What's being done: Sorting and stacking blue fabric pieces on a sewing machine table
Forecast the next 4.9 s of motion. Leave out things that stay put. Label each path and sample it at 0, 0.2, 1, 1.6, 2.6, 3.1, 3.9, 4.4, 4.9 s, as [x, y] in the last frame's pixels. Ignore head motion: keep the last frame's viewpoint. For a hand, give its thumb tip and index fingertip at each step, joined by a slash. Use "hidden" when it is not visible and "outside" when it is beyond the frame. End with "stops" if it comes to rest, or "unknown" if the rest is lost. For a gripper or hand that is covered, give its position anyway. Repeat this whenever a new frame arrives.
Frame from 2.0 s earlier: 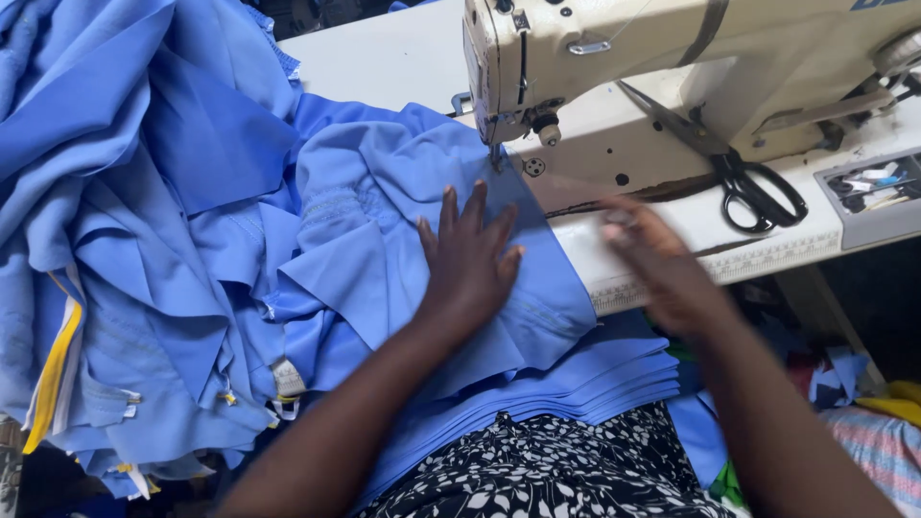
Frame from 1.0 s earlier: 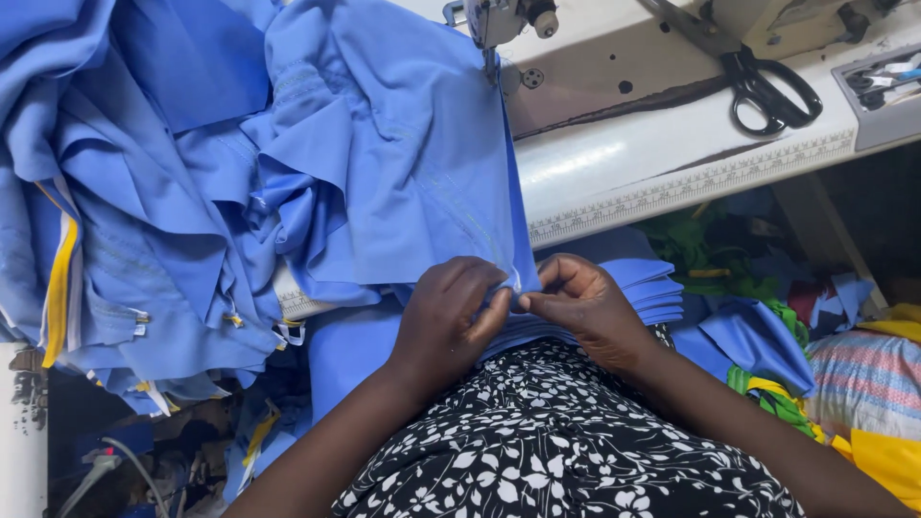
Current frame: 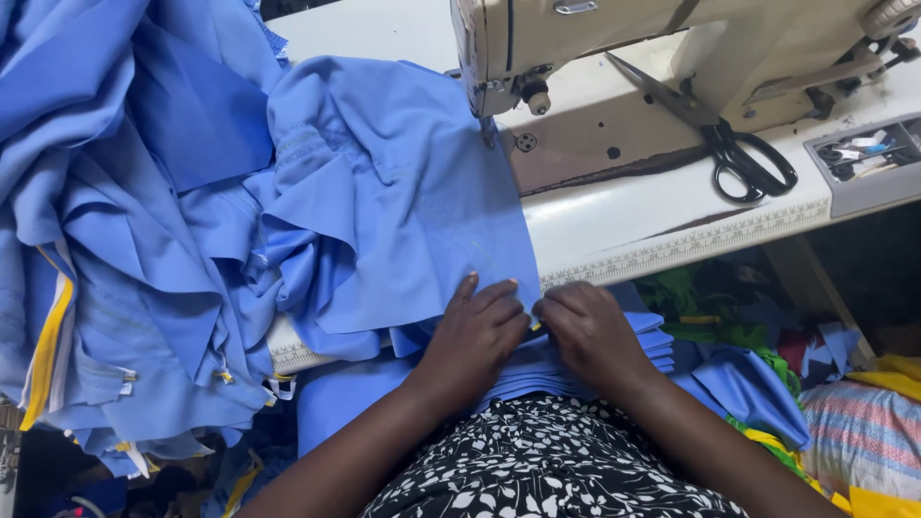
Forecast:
blue shorts piece with striped trim: [396, 201] [390, 201] [364, 149] [358, 122] [381, 139] [442, 246] [433, 272] [427, 269] [443, 273]
left hand: [524, 330]/[527, 322] [516, 298]/[524, 286] [493, 190]/[495, 178] [473, 162]/[486, 154] [387, 110]/[377, 103] [493, 355]/[502, 262] [342, 164]/[336, 120] [337, 169]/[334, 176] [465, 150]/[457, 153]
right hand: [540, 318]/[536, 308] [537, 285]/[528, 274] [542, 183]/[528, 173] [798, 91]/[795, 107] [796, 111]/[796, 99] [533, 308]/[505, 306] [543, 357]/[553, 353] [549, 330]/[550, 342] [549, 325]/[551, 340]

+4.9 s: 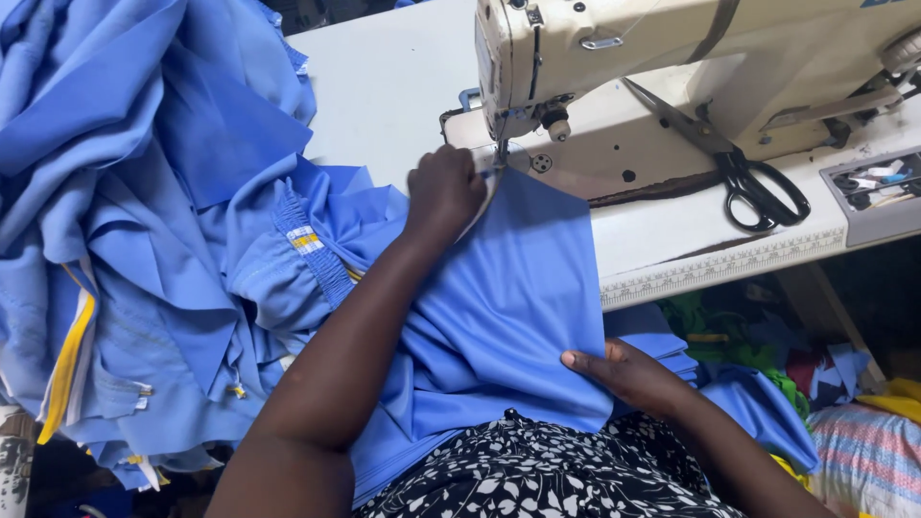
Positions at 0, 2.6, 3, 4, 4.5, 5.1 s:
blue shorts piece with striped trim: [453, 295] [335, 247] stops
light blue shorts piece with elastic waistband: hidden [467, 391] [331, 461] [515, 327] [518, 326] [527, 335]
left hand: [480, 175]/[471, 177] [406, 313]/[418, 250] [197, 342]/[270, 357] [522, 210]/[505, 196] [537, 209]/[522, 202] [573, 243]/[569, 206]

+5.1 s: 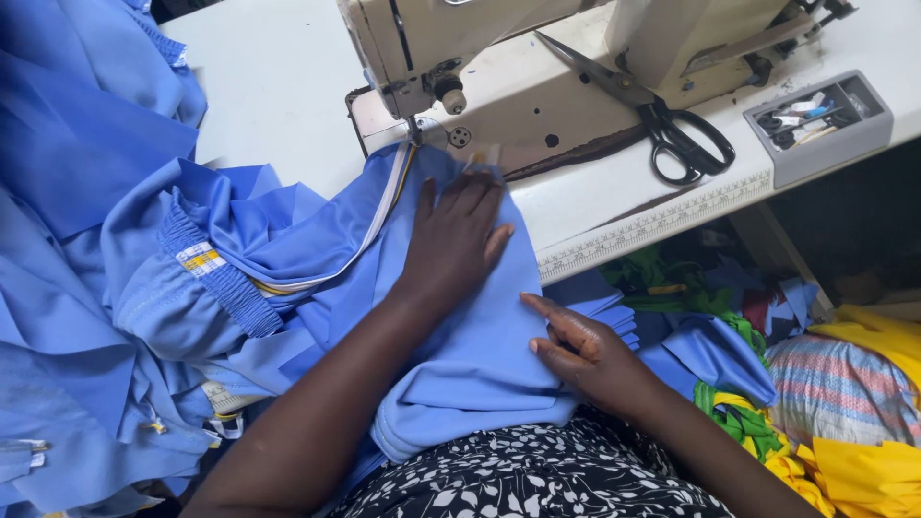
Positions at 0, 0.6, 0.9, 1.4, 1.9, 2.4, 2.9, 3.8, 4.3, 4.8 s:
blue shorts piece with striped trim: [252, 259] [243, 259] [239, 255] [238, 248] [234, 246] [220, 245] [207, 238] [214, 243] stops
light blue shorts piece with elastic waistband: [468, 331] [427, 323] [426, 317] [427, 310] [425, 308] [429, 299] [383, 296] [359, 312] [363, 316] [376, 304]
left hand: [506, 226]/[499, 186] [454, 221]/[430, 171] [445, 221]/[434, 164] [445, 215]/[434, 158] [443, 215]/[441, 163] [381, 244]/[360, 200] [342, 254]/[314, 217] [440, 417]/[445, 408] [456, 431]/[462, 404] [403, 381]/[420, 367]
right hand: [536, 345]/[523, 293] [535, 277]/[525, 241] [622, 165]/[619, 142] [717, 72]/[729, 51] [733, 73]/[739, 101] [557, 194]/[546, 164] [450, 399]/[454, 383] [448, 420]/[460, 410] [455, 420]/[469, 410] [498, 364]/[483, 324]

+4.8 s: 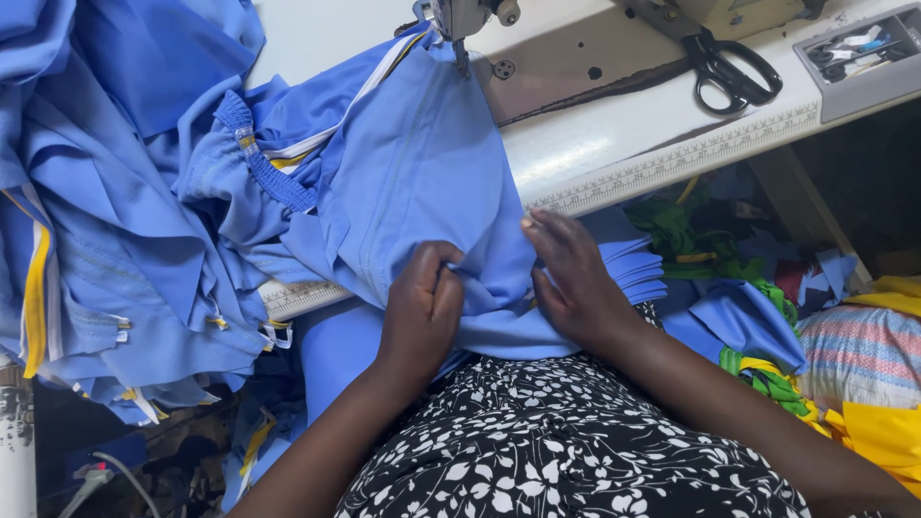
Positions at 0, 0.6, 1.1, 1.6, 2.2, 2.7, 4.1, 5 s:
blue shorts piece with striped trim: [276, 151] [276, 151] [284, 146] [280, 147] [289, 128] [296, 119] [273, 102] outside
light blue shorts piece with elastic waistband: [424, 201] [427, 191] [427, 186] [419, 167] [418, 134] [415, 134] [437, 168] [399, 3]
left hand: [448, 271]/[464, 261] [493, 273]/[499, 252] [499, 244]/[508, 221] [485, 172]/[493, 147] [491, 165]/[496, 147] [499, 166]/[502, 158] [459, 101]/[470, 84] [410, 15]/outside
right hand: [534, 269]/[523, 224] [531, 303]/[518, 289] [525, 294]/[517, 283] [497, 222]/[497, 208] [501, 201]/[491, 190] [497, 201]/[489, 191] outside outside

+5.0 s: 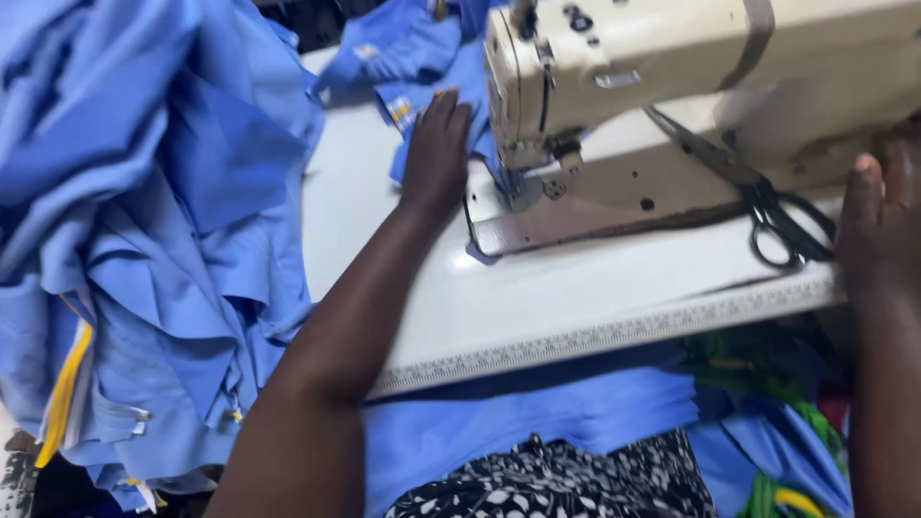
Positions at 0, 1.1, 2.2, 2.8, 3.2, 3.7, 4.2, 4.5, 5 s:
blue shorts piece with striped trim: [396, 50] [373, 63] stops
light blue shorts piece with elastic waistband: [453, 115] [433, 119] stops
plain blue fabric panel: hidden [485, 443] [334, 338] [361, 404] [388, 414] [387, 424] [444, 500] [336, 374] [420, 385]
left hand: [462, 130]/[470, 102] [386, 464]/[393, 446] [420, 312]/[422, 301] [492, 394]/[473, 414] [503, 442]/[488, 449] [486, 453]/[477, 457] [392, 444]/[449, 449] [53, 422]/[96, 369] [373, 238]/[335, 202]
right hand: [868, 165]/[874, 134] [609, 413]/[603, 389] [494, 450]/[460, 433] [480, 483]/[481, 439] [507, 470]/[518, 466] [535, 449]/[566, 462] outside/[473, 446] [618, 395]/[596, 365] [670, 411]/[700, 449]

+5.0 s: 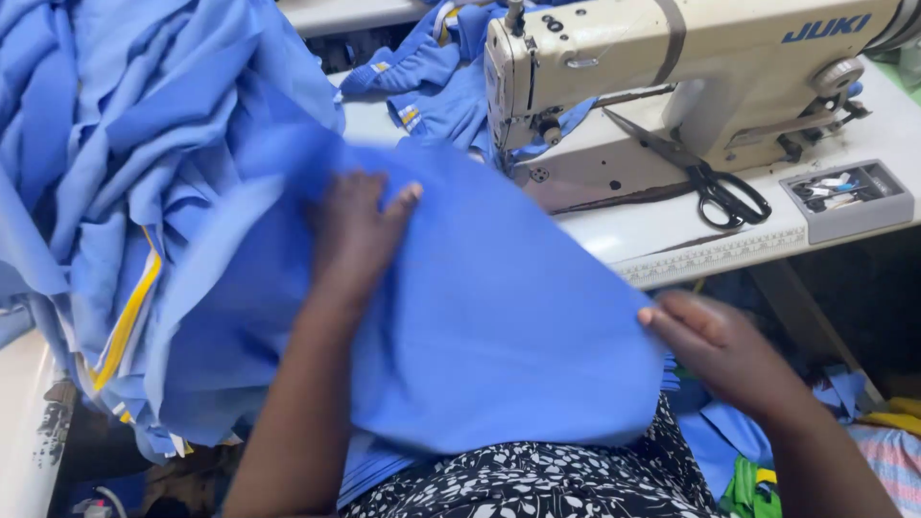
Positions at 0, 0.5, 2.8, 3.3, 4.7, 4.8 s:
plain blue fabric panel: [446, 309] [453, 277] [409, 348] [575, 256] stops
light blue shorts piece with stitched seam: hidden hidden [473, 183] [392, 322] [461, 272] [467, 269]
left hand: [409, 188]/[377, 165] [441, 224]/[410, 196] outside [397, 299]/[410, 282] [454, 182]/[429, 183] [456, 183]/[434, 182]
right hand: [649, 318]/[674, 346] [494, 322]/[490, 270] [520, 354]/[539, 273] [501, 370]/[496, 347] [611, 315]/[616, 313] [618, 329]/[615, 319]

